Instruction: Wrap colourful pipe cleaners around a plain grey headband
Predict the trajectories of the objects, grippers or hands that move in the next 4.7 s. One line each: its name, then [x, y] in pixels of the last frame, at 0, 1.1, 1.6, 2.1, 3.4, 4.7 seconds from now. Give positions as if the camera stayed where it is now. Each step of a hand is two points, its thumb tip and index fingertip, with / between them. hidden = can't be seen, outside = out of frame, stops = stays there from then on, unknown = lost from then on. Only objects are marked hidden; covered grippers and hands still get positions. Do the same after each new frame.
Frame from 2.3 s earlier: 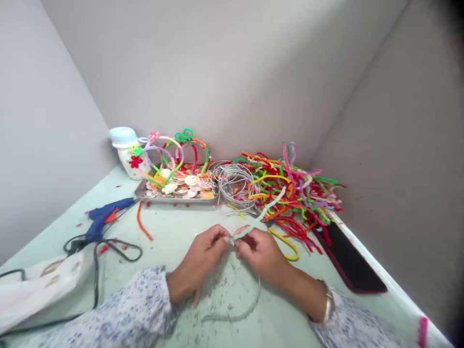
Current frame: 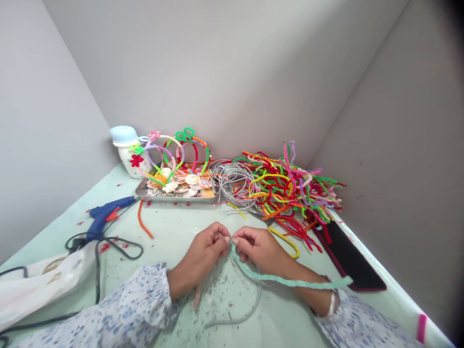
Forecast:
grey headband partly wrapped in pink: [250, 259] [250, 262] [249, 263] [250, 261] [254, 235] [252, 242]
mint green pipe cleaner: [283, 281] [285, 303] [280, 301] [280, 297] [280, 258] [259, 274]
right hand: [235, 240]/[232, 246] [238, 242]/[235, 245] [241, 242]/[239, 248] [240, 240]/[240, 247] [232, 237]/[232, 234] [242, 236]/[233, 232]

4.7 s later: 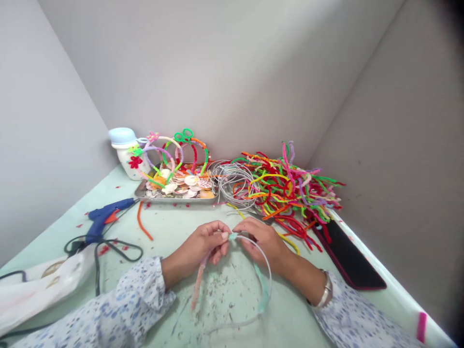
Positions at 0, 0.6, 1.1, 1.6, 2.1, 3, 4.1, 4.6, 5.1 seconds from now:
grey headband partly wrapped in pink: [252, 243] [252, 247] [248, 243] [248, 247] stops
mint green pipe cleaner: [260, 275] [264, 242] [266, 245] [268, 262] [236, 236] [241, 225] [245, 224] [261, 218] [272, 226]
right hand: [242, 237]/[233, 233] [251, 224]/[244, 212] [252, 223]/[249, 224] [236, 229]/[232, 244] [236, 227]/[237, 239] [236, 232]/[237, 240] [237, 233]/[239, 242] [237, 235]/[235, 240] [239, 244]/[233, 248]

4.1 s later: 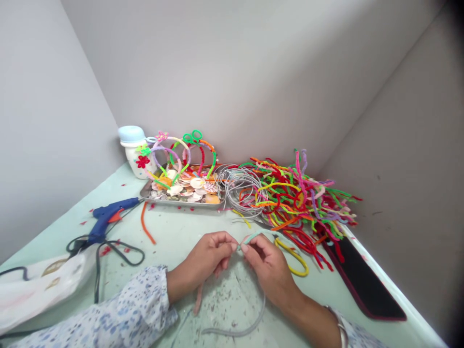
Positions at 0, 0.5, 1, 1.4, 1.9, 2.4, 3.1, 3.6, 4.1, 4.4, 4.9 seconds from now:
mint green pipe cleaner: [252, 236] [270, 230] [282, 241] [288, 271] [264, 295] [264, 297] [259, 318] [262, 314] [261, 315] [259, 315] [260, 319]
right hand: [244, 244]/[245, 255] [243, 247]/[241, 253] [246, 257]/[238, 261] [247, 262]/[234, 260] [245, 254]/[235, 249] [244, 248]/[243, 254] [243, 248]/[242, 253] [248, 245]/[243, 244] stops

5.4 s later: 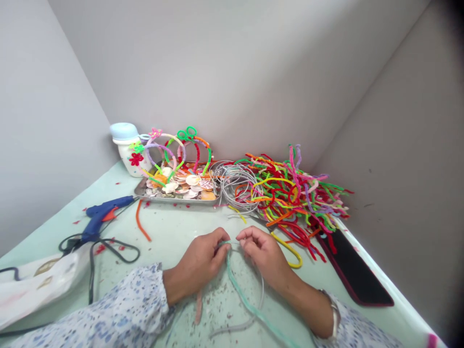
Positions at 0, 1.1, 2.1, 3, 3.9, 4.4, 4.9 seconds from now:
grey headband partly wrapped in pink: [252, 258] [252, 259] [251, 260] [253, 259] [254, 248] stops
mint green pipe cleaner: [254, 309] [246, 307] [245, 304] [247, 303] [251, 297] [251, 291] [253, 288]
left hand: [227, 246]/[229, 248] [227, 249]/[234, 248] [229, 247]/[231, 245] [228, 245]/[230, 238] [229, 243]/[231, 249] stops

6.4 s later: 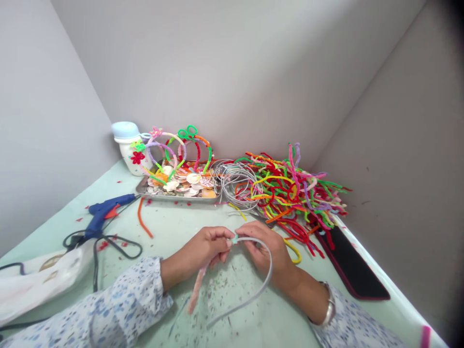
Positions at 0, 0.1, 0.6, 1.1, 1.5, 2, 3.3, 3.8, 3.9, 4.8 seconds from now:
grey headband partly wrapped in pink: [257, 241] [256, 238] [258, 242] [258, 243] [259, 243] [261, 244] [259, 248] stops
mint green pipe cleaner: [237, 237] [237, 233] [248, 216] [249, 216] [244, 218] [240, 223] [277, 236] [273, 239] [269, 237] [277, 261]
left hand: [234, 243]/[237, 244] [233, 241]/[236, 241] [232, 239]/[234, 238] [233, 239]/[232, 240] [231, 241]/[231, 243] [232, 242]/[231, 245] [234, 246]/[235, 249] [235, 236]/[228, 249] [235, 237]/[228, 249] [234, 241]/[230, 252]
right hand: [247, 239]/[236, 233] [249, 237]/[240, 228] [244, 235]/[239, 236] [243, 237]/[239, 240] [241, 237]/[235, 238] [242, 237]/[235, 240] [245, 245]/[239, 241] [243, 244]/[239, 243] [241, 242]/[242, 246] [241, 241]/[243, 248]

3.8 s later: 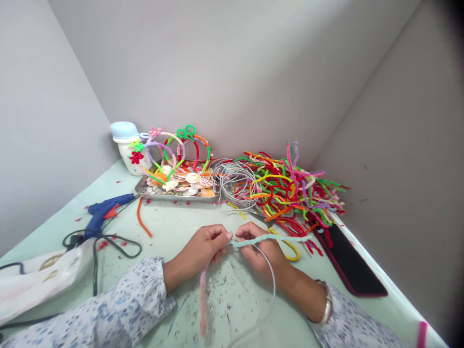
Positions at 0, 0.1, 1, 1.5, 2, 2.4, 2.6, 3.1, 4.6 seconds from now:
grey headband partly wrapped in pink: [258, 248] [258, 249] [259, 248] [259, 250] [260, 250] [259, 252] [258, 252] [258, 254] [256, 239]
mint green pipe cleaner: [272, 237] [268, 235] [276, 259] [275, 277] [275, 280] [260, 281] [259, 283] [259, 284] [252, 273]
left hand: [234, 235]/[228, 248] [234, 236]/[227, 247] [233, 239]/[230, 250] [230, 246]/[229, 252] [231, 246]/[230, 252] [229, 249]/[227, 252] [228, 249]/[226, 253] [229, 250]/[226, 254] [230, 242]/[227, 249]
right hand: [242, 243]/[238, 241] [240, 241]/[241, 245] [240, 240]/[242, 246] [242, 243]/[242, 248] [242, 242]/[243, 247] [241, 244]/[242, 250] [241, 244]/[242, 251] [241, 245]/[242, 252] [240, 245]/[232, 241]

